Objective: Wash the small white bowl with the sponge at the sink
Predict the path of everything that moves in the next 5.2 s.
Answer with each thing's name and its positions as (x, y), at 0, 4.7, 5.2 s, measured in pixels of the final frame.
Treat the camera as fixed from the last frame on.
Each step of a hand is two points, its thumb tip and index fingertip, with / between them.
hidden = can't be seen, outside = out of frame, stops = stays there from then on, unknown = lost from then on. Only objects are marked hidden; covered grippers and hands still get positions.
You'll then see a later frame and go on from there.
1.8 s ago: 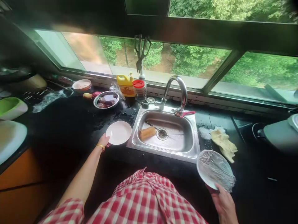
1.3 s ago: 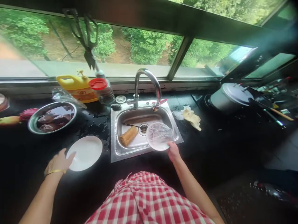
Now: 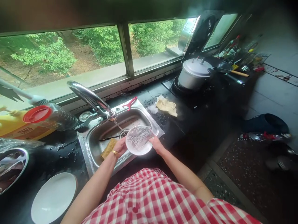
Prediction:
small white bowl: (139, 141) (147, 105) (147, 105)
piece of silver-skinned fish: (141, 138) (126, 128) (129, 128)
clear plastic wrap: (142, 136) (153, 105) (153, 105)
left hand: (130, 137)/(132, 137) (125, 129)/(126, 126) (125, 128)/(125, 122)
right hand: (149, 140)/(146, 135) (124, 123)/(120, 127) (128, 123)/(123, 124)

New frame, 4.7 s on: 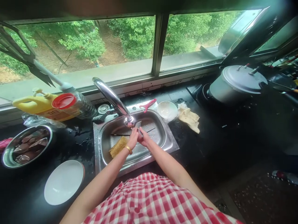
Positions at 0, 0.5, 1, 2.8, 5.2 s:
piece of silver-skinned fish: (139, 132) (143, 133) (134, 132) (138, 131) (136, 127)
left hand: (139, 133)/(139, 129) (139, 131)/(140, 124) (133, 124)/(137, 123) (135, 131)/(136, 130) (136, 128)/(135, 128)
right hand: (139, 127)/(133, 128) (142, 127)/(138, 128) (133, 129)/(133, 123) unknown

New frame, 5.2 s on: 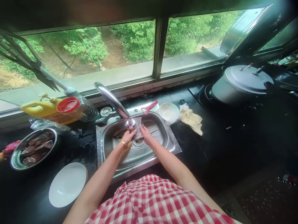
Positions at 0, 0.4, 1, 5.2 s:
piece of silver-skinned fish: (138, 129) (143, 131) (133, 133) (69, 179)
clear plastic wrap: (176, 116) (176, 116) (176, 116) (186, 108)
left hand: (138, 131)/(137, 130) (143, 133)/(144, 132) (135, 137)/(133, 132) (125, 132)/(120, 128)
right hand: (139, 126)/(139, 126) (144, 130)/(144, 128) (135, 134)/(133, 129) (185, 116)/(187, 112)

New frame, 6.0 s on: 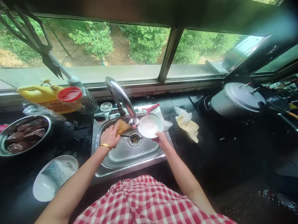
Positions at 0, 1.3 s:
small white bowl: (150, 126) (133, 140)
tan loofah sponge: (122, 128) (128, 135)
left hand: (118, 134)/(117, 123) (130, 139)/(131, 140)
right hand: (155, 134)/(155, 128) (140, 131)/(138, 130)

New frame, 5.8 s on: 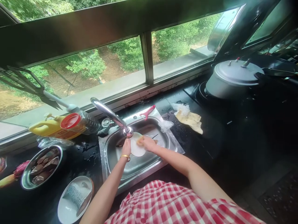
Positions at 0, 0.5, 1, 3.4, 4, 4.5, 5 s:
small white bowl: (137, 145) (139, 146) hidden (137, 143) (136, 138) (130, 143) (136, 143)
tan loofah sponge: (141, 141) (140, 136) (147, 131) hidden hidden (134, 139) (141, 133)
right hand: (141, 146)/(138, 144) (139, 142)/(136, 141) (147, 137)/(143, 136) (132, 136)/(129, 134) (130, 143)/(125, 139) (137, 141)/(132, 135) (142, 140)/(138, 136)

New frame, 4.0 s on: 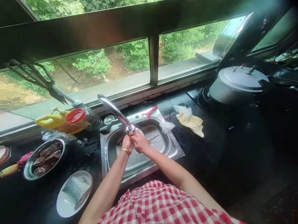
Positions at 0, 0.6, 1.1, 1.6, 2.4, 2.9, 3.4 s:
small white bowl: (137, 137) (130, 141) (137, 142) (142, 140) (138, 138) (135, 137) (136, 140)
tan loofah sponge: hidden (135, 137) (142, 132) (144, 133) (147, 133) (145, 150) hidden
left hand: (132, 133)/(132, 132) (126, 135)/(128, 132) (131, 135)/(132, 134) (141, 133)/(142, 131) (136, 134)/(137, 132) (146, 142)/(145, 137) (134, 146)/(128, 139)
right hand: (131, 141)/(127, 137) (138, 140)/(134, 134) (143, 139)/(139, 135) (139, 126)/(137, 127) (139, 126)/(136, 126) (141, 133)/(137, 136) unknown

